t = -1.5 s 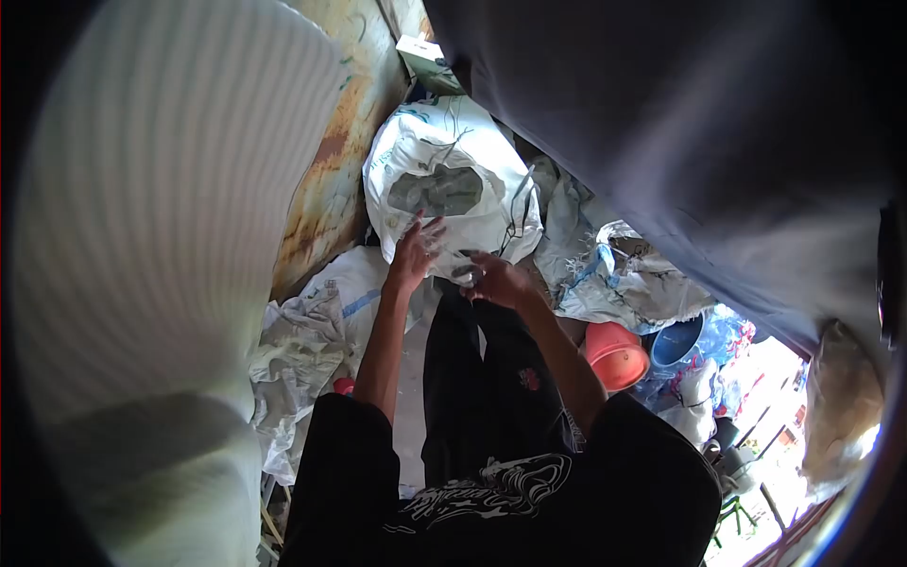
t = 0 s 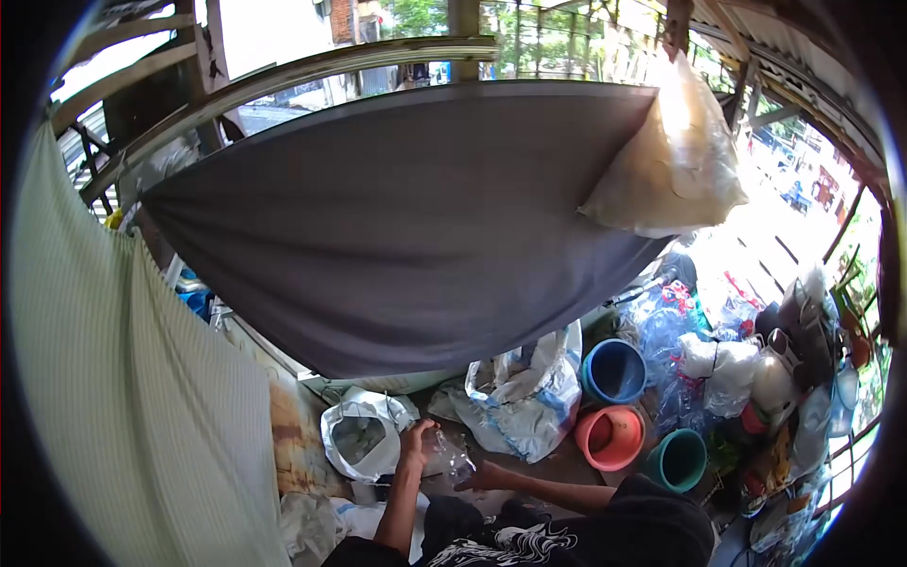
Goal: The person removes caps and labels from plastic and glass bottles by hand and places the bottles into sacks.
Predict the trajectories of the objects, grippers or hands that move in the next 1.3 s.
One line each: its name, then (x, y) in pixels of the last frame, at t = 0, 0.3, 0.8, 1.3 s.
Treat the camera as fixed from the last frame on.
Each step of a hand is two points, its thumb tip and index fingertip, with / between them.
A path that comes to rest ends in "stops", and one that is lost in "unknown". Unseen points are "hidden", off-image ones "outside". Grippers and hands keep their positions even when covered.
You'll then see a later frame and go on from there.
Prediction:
clear plastic bottle: (451, 456) (497, 468) (547, 458) (526, 429)
left hand: (428, 422)/(431, 424) (486, 437)/(480, 440) (524, 405)/(529, 404) (489, 384)/(527, 355)
right hand: (458, 494)/(465, 486) (501, 495)/(515, 476) (564, 469)/(544, 466) (545, 430)/(505, 437)

